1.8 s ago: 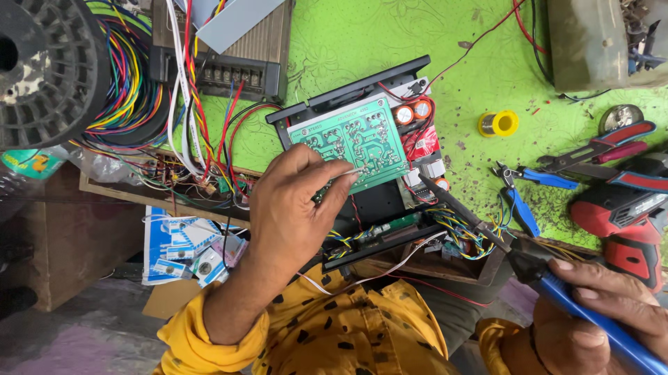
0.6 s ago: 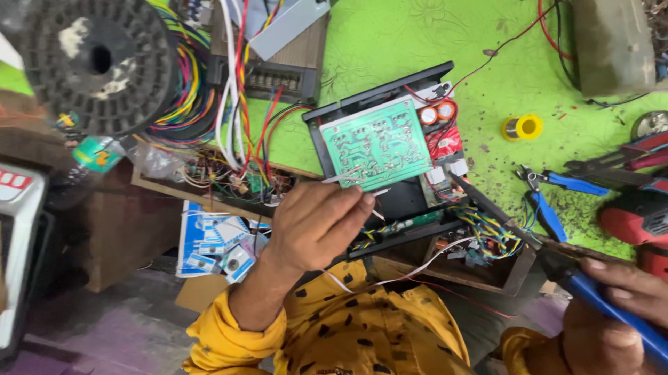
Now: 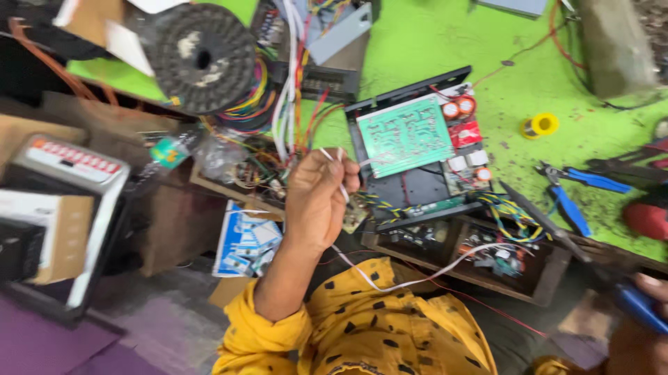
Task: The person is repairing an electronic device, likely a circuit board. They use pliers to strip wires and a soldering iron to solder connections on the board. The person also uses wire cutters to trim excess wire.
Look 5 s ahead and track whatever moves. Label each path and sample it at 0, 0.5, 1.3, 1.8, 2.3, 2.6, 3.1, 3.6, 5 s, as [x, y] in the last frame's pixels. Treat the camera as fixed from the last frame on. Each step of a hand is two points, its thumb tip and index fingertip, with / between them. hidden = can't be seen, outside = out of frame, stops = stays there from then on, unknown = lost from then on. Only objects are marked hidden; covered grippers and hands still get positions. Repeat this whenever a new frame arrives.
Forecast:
blue-handled soldering iron: [629, 298] [591, 304] [530, 287] [523, 277] [553, 282] [568, 295] [551, 299] [527, 293] [508, 278]
white wires: [340, 177] [339, 176] [406, 202] [407, 203] [405, 201] [404, 199] [413, 212] [410, 201] hidden
left hand: [337, 162]/[341, 157] [329, 176]/[331, 170] [412, 207]/[408, 197] [412, 207]/[409, 198] [412, 205]/[407, 198] [410, 203]/[404, 195] [412, 222]/[409, 210] [406, 205]/[404, 201] [398, 211]/[399, 203]

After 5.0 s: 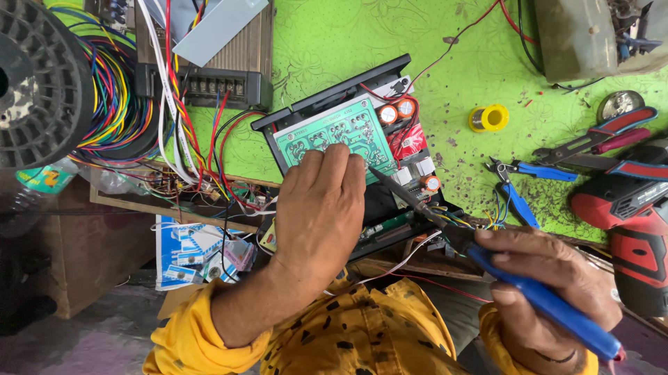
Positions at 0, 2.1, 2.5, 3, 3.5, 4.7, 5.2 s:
black chassis with green circuit board: [355, 154] [355, 154] [355, 154] [339, 125] [363, 98] [360, 93] [355, 100]
white wires: hidden [300, 129] [310, 121] [320, 139] [353, 138] [301, 188] [276, 181]
left hand: [351, 188]/[350, 177] [297, 164]/[267, 134] [299, 140]/[288, 127] [309, 161]/[315, 139] [350, 158]/[339, 141] [243, 258]/[243, 251] [201, 250]/[215, 243]
right hand: [499, 278]/[508, 254] outside outside [331, 197]/[353, 143] [365, 175]/[377, 92] [435, 110]/[371, 86] [412, 106]/[352, 85]

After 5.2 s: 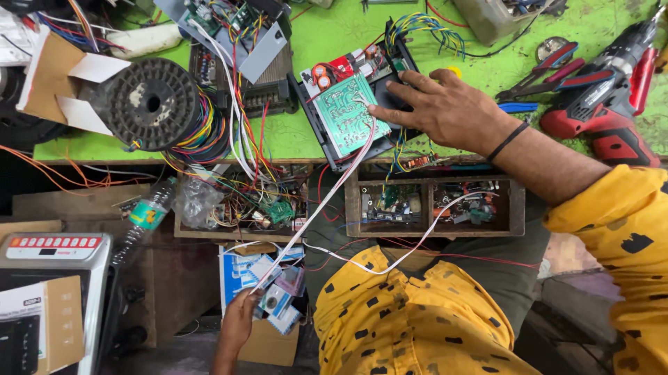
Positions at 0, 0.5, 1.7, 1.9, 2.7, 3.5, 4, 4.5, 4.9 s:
blue-handled wire cutters: [517, 107] [517, 107] [517, 107] [517, 107] [493, 117] [550, 77] [424, 285] [420, 299] [417, 301]
white wires: [315, 214] [317, 214] [311, 209] [316, 222] [306, 222] [286, 247] [352, 218] stops
left hand: [259, 280]/[270, 274] [258, 284]/[265, 275] [258, 271]/[264, 262] [253, 292]/[258, 281] [201, 288]/[227, 276] outside [377, 283]/[384, 263] [382, 300]/[392, 283] [385, 305]/[396, 286]
right hand: [404, 114]/[356, 108] [411, 115]/[363, 109] [410, 120]/[370, 108] [501, 81]/[511, 53] [498, 135]/[512, 100] [541, 75]/[552, 44] [417, 306]/[397, 271] [418, 321]/[399, 283] [413, 321]/[397, 290]

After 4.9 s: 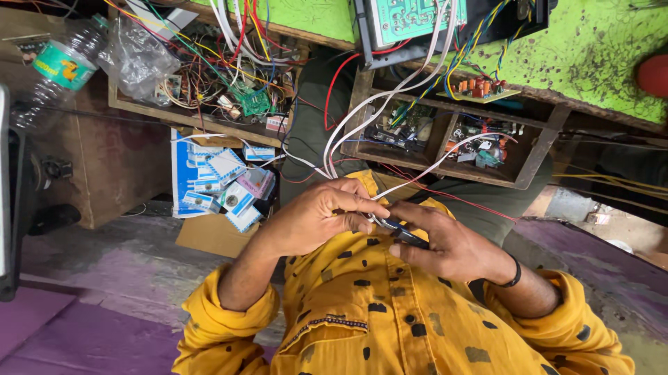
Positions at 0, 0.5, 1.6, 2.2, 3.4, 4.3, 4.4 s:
black chassis with green circuit board: [444, 21] [444, 21] [444, 21] [444, 21] outside outside outside
blue-handled wire cutters: [402, 232] [398, 229] [604, 28] stops
white wires: [347, 127] [354, 119] [427, 97] [403, 70] [383, 84] [395, 75] [399, 72]
left hand: [368, 232]/[386, 215] [366, 231]/[386, 215] [424, 185]/[436, 168] [348, 70]/[337, 35] [301, 90]/[298, 87] [304, 84]/[306, 64] [306, 79]/[310, 64]
right hand: [395, 252]/[383, 217] [393, 248]/[382, 231] [542, 73]/[578, 20] [389, 98]/[390, 74] [338, 74]/[358, 92] [355, 91]/[350, 49] [354, 80]/[351, 45]

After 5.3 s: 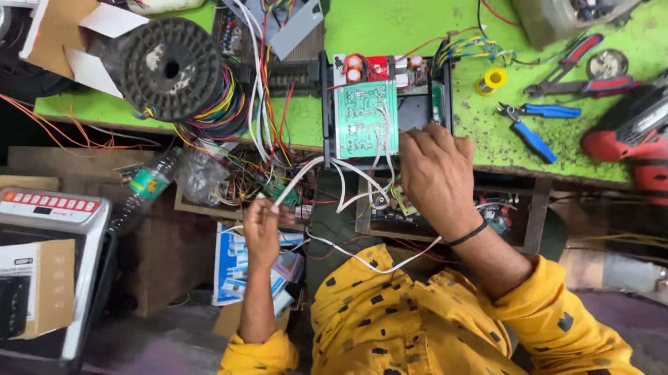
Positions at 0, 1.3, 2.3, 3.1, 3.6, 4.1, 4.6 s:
white wires: [324, 165] [373, 172] [334, 166] [364, 172] [373, 166] [374, 160] [398, 161]
left hand: [277, 188]/[278, 192] [336, 153]/[340, 146] [264, 181]/[254, 170] [332, 154]/[343, 148] [315, 164]/[319, 146] [341, 157]/[341, 135] [345, 171]/[344, 145]
right hand: [404, 155]/[402, 134] [452, 153]/[449, 130] [411, 183]/[400, 163] [397, 180]/[401, 174] [387, 201]/[389, 176] [397, 182]/[378, 169] [444, 147]/[438, 139]

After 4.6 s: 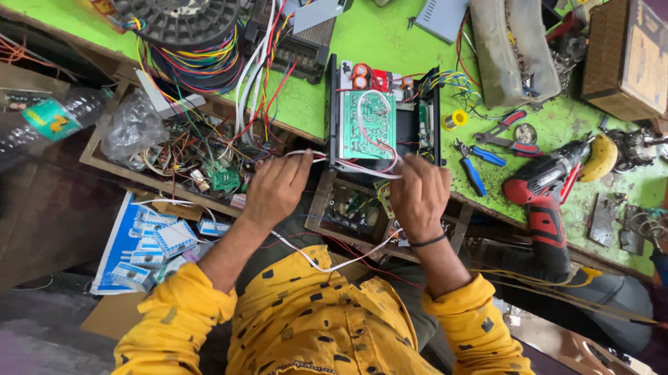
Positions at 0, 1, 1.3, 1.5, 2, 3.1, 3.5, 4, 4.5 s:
white wires: [360, 169] [355, 176] [380, 166] [369, 177] [403, 170] [384, 181] [360, 169] [371, 157] [327, 168]
left hand: [307, 166]/[313, 141] [333, 175]/[313, 147] [348, 172]/[340, 143] [353, 185]/[353, 156] [346, 179]/[345, 157] [325, 179]/[320, 164] [329, 174]/[317, 161] [329, 175]/[324, 172] [306, 168]/[300, 167]
right hand: [400, 167]/[399, 158] [377, 167]/[382, 165] [438, 151]/[427, 146] [368, 185]/[373, 171] [470, 172]/[469, 167] [406, 249]/[406, 234] [355, 185]/[356, 177] [360, 180]/[355, 173] [405, 148]/[391, 118]

